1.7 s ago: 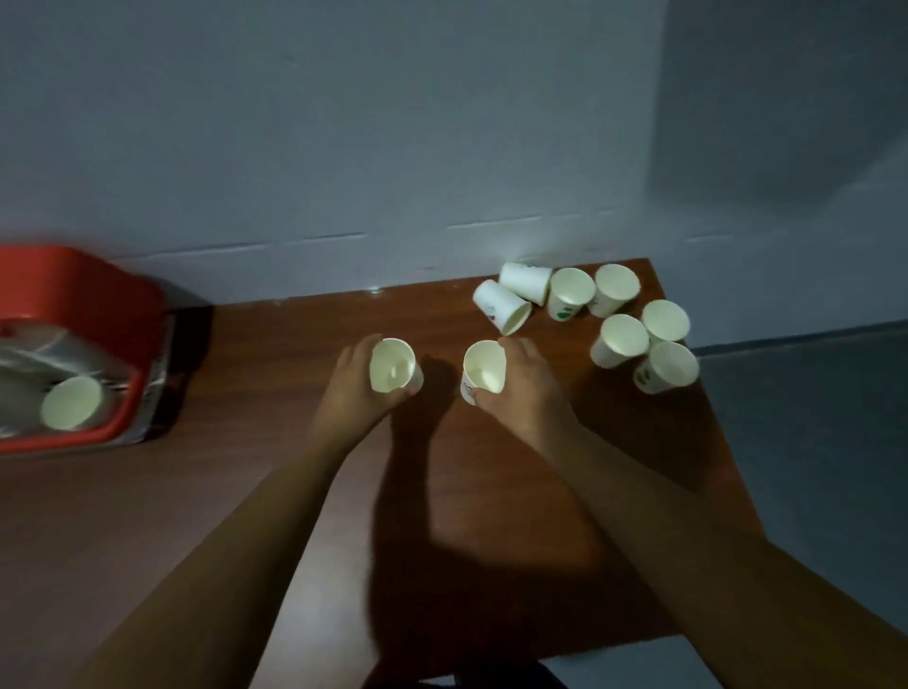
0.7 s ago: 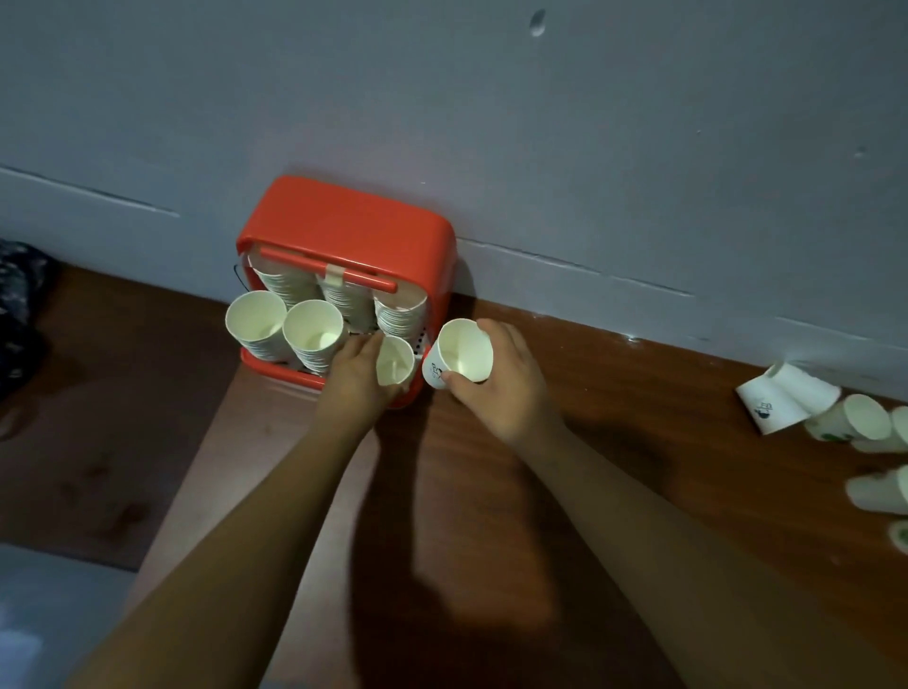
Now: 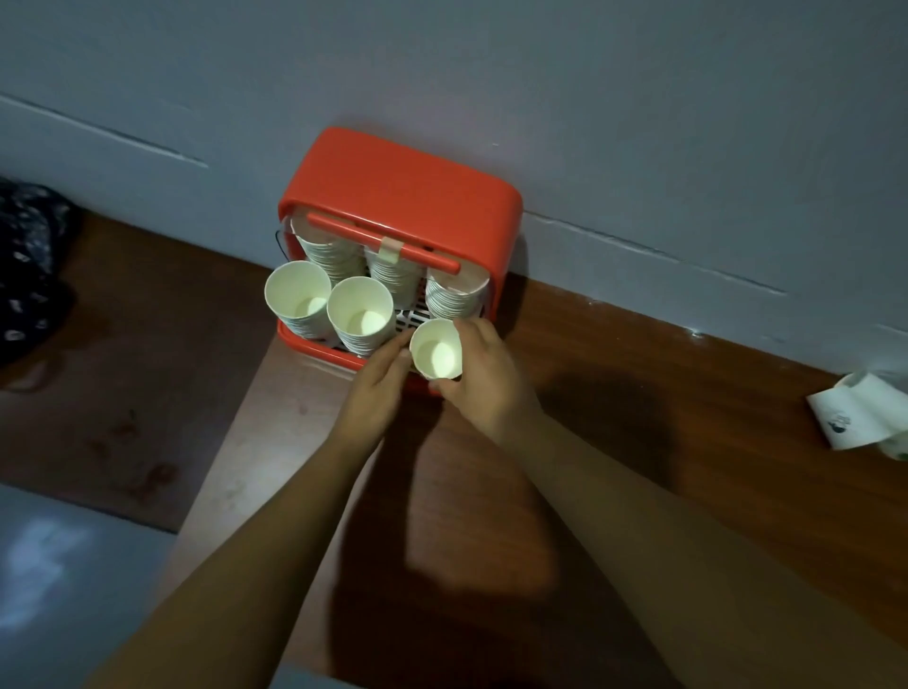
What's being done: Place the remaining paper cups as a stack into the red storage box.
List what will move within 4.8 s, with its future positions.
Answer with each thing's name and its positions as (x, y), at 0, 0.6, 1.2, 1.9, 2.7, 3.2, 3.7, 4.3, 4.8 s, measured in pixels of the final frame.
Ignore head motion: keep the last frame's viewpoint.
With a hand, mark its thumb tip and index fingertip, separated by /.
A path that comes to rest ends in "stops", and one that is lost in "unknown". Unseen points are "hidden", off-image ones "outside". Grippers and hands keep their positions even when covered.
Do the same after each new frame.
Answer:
white paper cup with dark logo: (847, 418) (847, 418) (847, 418) (850, 437) (738, 397) (435, 321) (440, 350) hidden hidden
white paper cup with green logo: (897, 445) (897, 445) (897, 445) outside (848, 418) (600, 355) (517, 340) (440, 349) (440, 350)
left hand: (412, 354)/(424, 332) (420, 373)/(409, 350) (795, 422)/(772, 397) (848, 438)/(882, 416) (761, 423)/(748, 361) (466, 356)/(429, 288) (458, 381)/(431, 324) (437, 378)/(434, 323) (424, 371)/(413, 351)
right hand: (430, 386)/(452, 323) (459, 396)/(473, 346) (903, 494)/outside outside (876, 455)/outside (612, 382)/(633, 317) (519, 368)/(540, 306) (445, 377)/(454, 316) (466, 388)/(481, 335)

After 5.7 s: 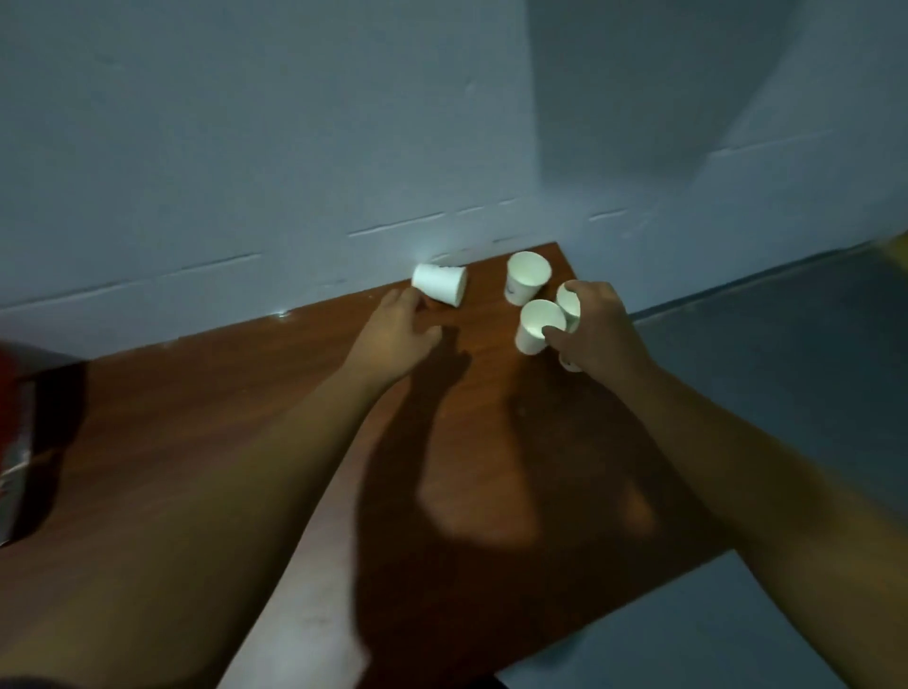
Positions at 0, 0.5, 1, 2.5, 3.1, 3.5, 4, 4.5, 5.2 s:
white paper cup with dark print: (440, 283) (440, 283) (440, 283) (440, 283) (440, 283) (440, 283) (440, 283) (440, 283) (453, 296)
white paper cup: (539, 325) (537, 325) (459, 349) outside hidden hidden hidden hidden hidden
white paper cup: (570, 300) (570, 300) (570, 300) (570, 300) (570, 300) (570, 300) (570, 300) (559, 306) (542, 314)
white paper cup with green logo: (570, 359) (587, 337) (537, 348) outside outside outside outside hidden hidden
left hand: (436, 330)/(423, 310) (554, 348)/(541, 289) (482, 364)/(461, 314) outside outside outside (48, 524)/(46, 518) (408, 300)/(393, 281) (462, 321)/(447, 275)
right hand: (543, 337)/(565, 302) (567, 354)/(595, 323) (528, 366)/(545, 327) outside outside outside (201, 462)/(219, 409) (508, 299)/(523, 263) (540, 312)/(556, 283)

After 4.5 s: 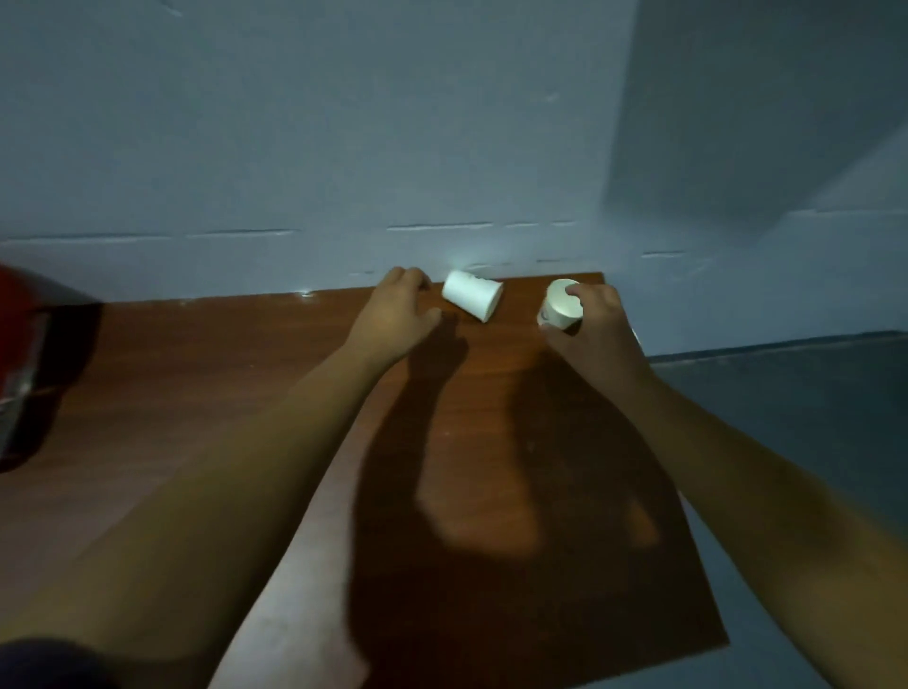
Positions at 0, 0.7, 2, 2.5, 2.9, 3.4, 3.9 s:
white paper cup with dark print: (472, 294) (484, 311) (303, 365) outside outside outside hidden
white paper cup with blue logo: (560, 304) (560, 304) (419, 325) (12, 402) outside outside outside
white paper cup: (591, 348) (572, 351) (306, 322) outside outside outside hidden
left hand: (437, 313)/(425, 289) (488, 340)/(482, 288) (321, 372)/(272, 300) outside outside outside outside
right hand: (543, 332)/(568, 297) (573, 349)/(596, 321) (406, 334)/(424, 297) outside outside outside outside

